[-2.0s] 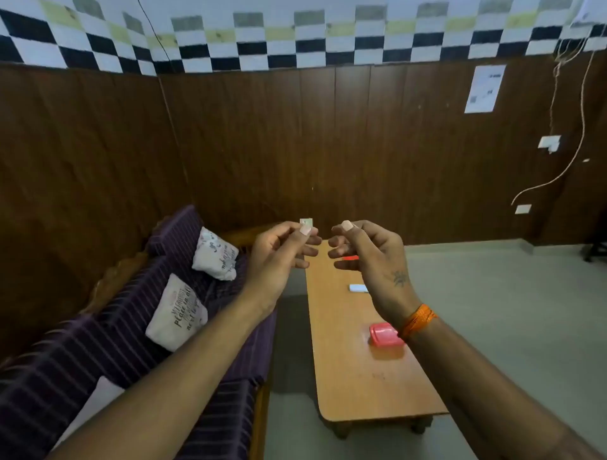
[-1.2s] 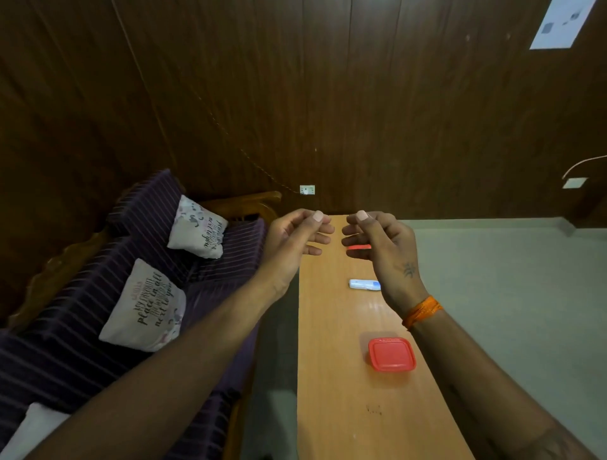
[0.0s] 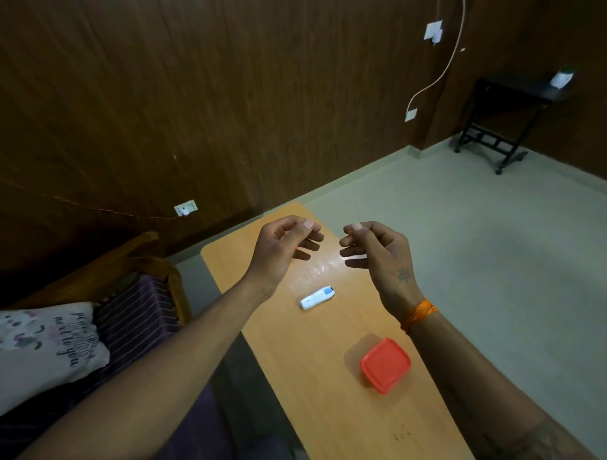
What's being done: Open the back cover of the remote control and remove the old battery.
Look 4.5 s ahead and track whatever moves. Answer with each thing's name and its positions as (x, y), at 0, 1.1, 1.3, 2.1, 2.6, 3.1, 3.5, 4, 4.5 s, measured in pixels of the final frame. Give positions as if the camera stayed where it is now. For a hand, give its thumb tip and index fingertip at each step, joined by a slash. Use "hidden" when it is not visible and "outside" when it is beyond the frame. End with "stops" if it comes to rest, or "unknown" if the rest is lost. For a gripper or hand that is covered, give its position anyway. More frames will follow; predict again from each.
white remote control: (317, 298) (317, 298) (317, 298) (317, 298) (317, 298) (317, 298) (317, 297) (303, 305) (290, 317)
white battery cover: (308, 303) (308, 303) (308, 303) (308, 303) (308, 303) (308, 303) (306, 303) (293, 312) (277, 325)
left hand: (307, 221)/(317, 228) (330, 202)/(334, 211) (326, 214)/(330, 223) (301, 263)/(304, 268) (295, 285)/(298, 287) (291, 297)/(298, 291) (304, 295)/(307, 297) (292, 301)/(294, 306) (281, 314)/(282, 320)
right hand: (361, 224)/(346, 233) (362, 223)/(355, 223) (354, 236)/(348, 236) (320, 290)/(317, 289) (316, 310)/(313, 307) (307, 309)/(311, 308) (309, 301)/(306, 307) (291, 310)/(299, 311) (281, 317)/(279, 321)

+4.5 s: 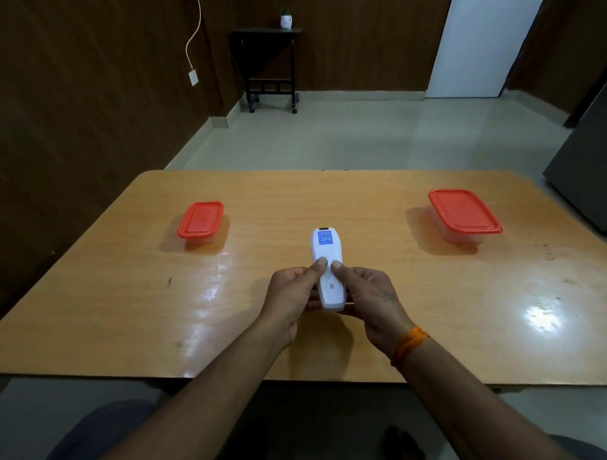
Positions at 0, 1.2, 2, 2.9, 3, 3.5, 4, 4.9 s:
white remote control: (328, 267) (326, 277) (317, 270) (320, 281) (320, 279) (316, 284) stops
white battery cover: (332, 289) (329, 303) (327, 290) (360, 281) (367, 285) stops
left hand: (325, 263)/(329, 276) (323, 275)/(324, 284) (315, 268)/(316, 274) (318, 271)/(315, 277) (318, 273)/(316, 281) (313, 277)/(306, 273) (310, 287)/(309, 283) (308, 290)/(312, 283)
right hand: (333, 263)/(327, 280) (330, 271)/(323, 289) (315, 291)/(332, 282) (332, 275)/(349, 269) (311, 301)/(337, 291) (309, 309)/(331, 303) (314, 317)/(331, 297) (316, 322)/(326, 295)

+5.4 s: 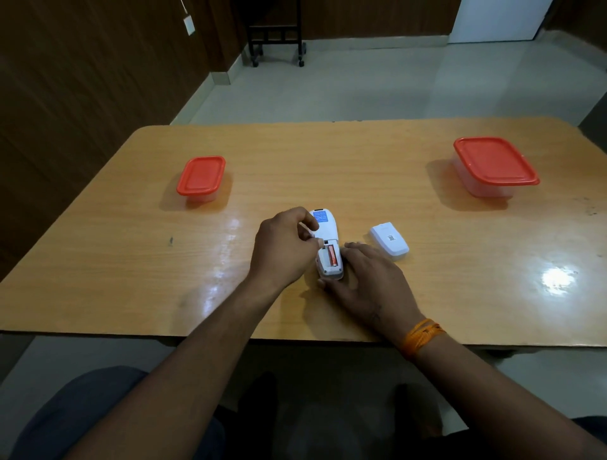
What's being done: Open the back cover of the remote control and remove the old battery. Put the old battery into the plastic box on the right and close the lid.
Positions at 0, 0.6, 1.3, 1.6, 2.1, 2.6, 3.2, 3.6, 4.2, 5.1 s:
red battery: (309, 231) (313, 244) hidden hidden hidden hidden hidden (379, 247) (436, 261) (430, 270)
red battery: (333, 255) (331, 256) (331, 256) (332, 256) hidden hidden (337, 253) (407, 247) (453, 264) (460, 271)
left hand: (316, 241)/(315, 231) (313, 255)/(318, 232) (312, 254)/(319, 232) (316, 254)/(320, 233) (313, 254)/(325, 243) (312, 253)/(321, 236) (315, 253)/(318, 233) (374, 257)/(375, 251) (437, 264)/(435, 261) (487, 224)/(456, 177)
right hand: (322, 276)/(336, 256) (335, 251)/(331, 249) (332, 251)/(328, 244) (330, 253)/(327, 243) (335, 262)/(338, 259) (326, 266)/(330, 264) (335, 248)/(338, 244) (410, 246)/(414, 255) (453, 263)/(461, 268) (511, 195)/(544, 180)

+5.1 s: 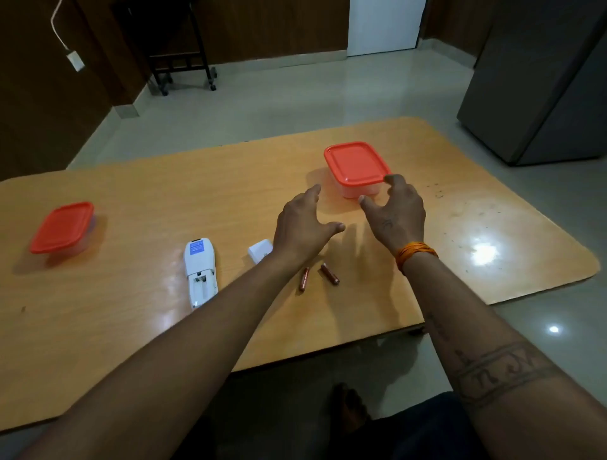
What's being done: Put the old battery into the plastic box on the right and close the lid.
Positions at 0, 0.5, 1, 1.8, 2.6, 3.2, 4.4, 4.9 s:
red battery: (303, 279) (303, 279) (303, 279) (303, 279) (303, 279) (303, 279) (308, 276) (294, 214)
red battery: (329, 273) (329, 273) (329, 273) (329, 273) (329, 273) (329, 273) (322, 271) (322, 196)
large clear plastic box: (357, 184) (358, 184) (341, 199) (295, 224) (296, 209) (303, 198) stops
large red plastic lid: (357, 163) (359, 162) (345, 176) (307, 199) (298, 186) (386, 207) (370, 227) (370, 227)
left hand: (346, 225)/(316, 187) (368, 202)/(343, 168) (345, 214)/(315, 176) (313, 224)/(267, 195) (314, 220)/(274, 185) (307, 225)/(271, 187) (310, 271)/(301, 274) (293, 217)/(288, 220)
right hand: (361, 195)/(387, 177) (377, 199)/(386, 172) (366, 200)/(369, 191) (302, 223)/(305, 208) (323, 200)/(324, 191) (423, 183)/(416, 207) (320, 280)/(337, 275) (322, 202)/(331, 210)

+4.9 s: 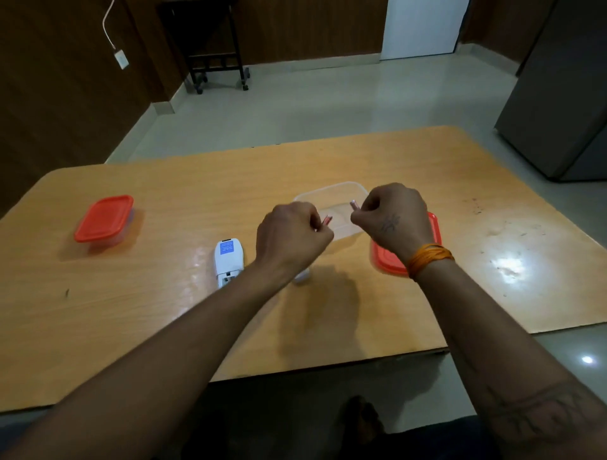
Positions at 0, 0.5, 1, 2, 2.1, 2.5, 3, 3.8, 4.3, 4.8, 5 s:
large clear plastic box: (332, 209) (332, 209) (332, 209) (332, 209) (332, 209) (332, 209) (332, 209) (330, 228) (335, 234) stops
large red plastic lid: (401, 248) (401, 248) (401, 248) (433, 210) (437, 193) (352, 185) (337, 198) (335, 205) (340, 210) stops
left hand: (325, 226)/(320, 228) (317, 213)/(316, 210) (357, 201)/(354, 208) (408, 239)/(395, 224) (388, 210)/(386, 210) (326, 159)/(327, 176) (308, 182)/(312, 181) (314, 189)/(307, 198) (318, 197)/(310, 205) (310, 201)/(310, 204) (308, 204)/(304, 210)
right hand: (355, 212)/(364, 220) (357, 207)/(356, 207) (390, 187)/(396, 195) (449, 206)/(446, 202) (449, 192)/(451, 182) (388, 200)/(382, 191) (358, 203)/(362, 214) (355, 210)/(361, 224) (361, 219)/(367, 226) (361, 209)/(372, 218) (366, 204)/(365, 225)

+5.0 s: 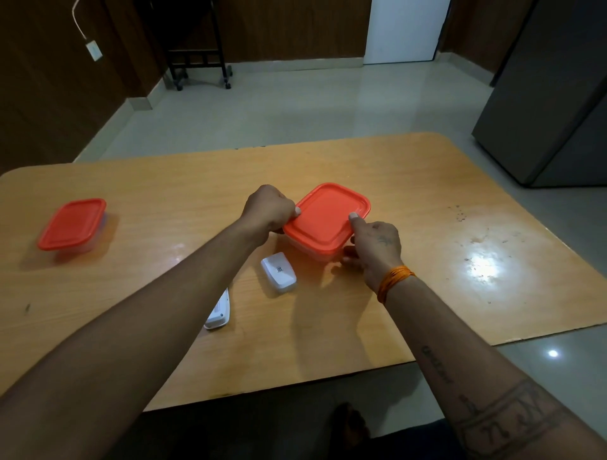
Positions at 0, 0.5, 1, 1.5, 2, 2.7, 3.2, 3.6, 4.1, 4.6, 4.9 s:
large clear plastic box: (322, 243) (321, 245) (327, 248) (314, 253) (317, 267) (329, 232) (391, 203) (428, 162) (439, 140) (442, 136) (442, 136)
large red plastic lid: (326, 218) (326, 203) (329, 228) (313, 234) (317, 252) (329, 209) (391, 179) (431, 144) (441, 126) (447, 121) (447, 121)
left hand: (295, 210)/(291, 216) (302, 183)/(301, 208) (309, 203)/(307, 233) (279, 183)/(293, 220) (304, 186)/(308, 225) (308, 179)/(299, 203) (357, 197)/(357, 195) (410, 164)/(402, 162) (427, 141)/(423, 140) (416, 126)/(406, 131) (384, 135)/(385, 149)
right hand: (354, 211)/(353, 233) (351, 193)/(336, 219) (357, 189)/(336, 227) (340, 189)/(326, 232) (343, 186)/(336, 232) (353, 195)/(359, 209) (412, 199)/(411, 192) (443, 160)/(449, 155) (452, 136)/(458, 135) (465, 143)/(465, 140) (429, 149)/(420, 159)

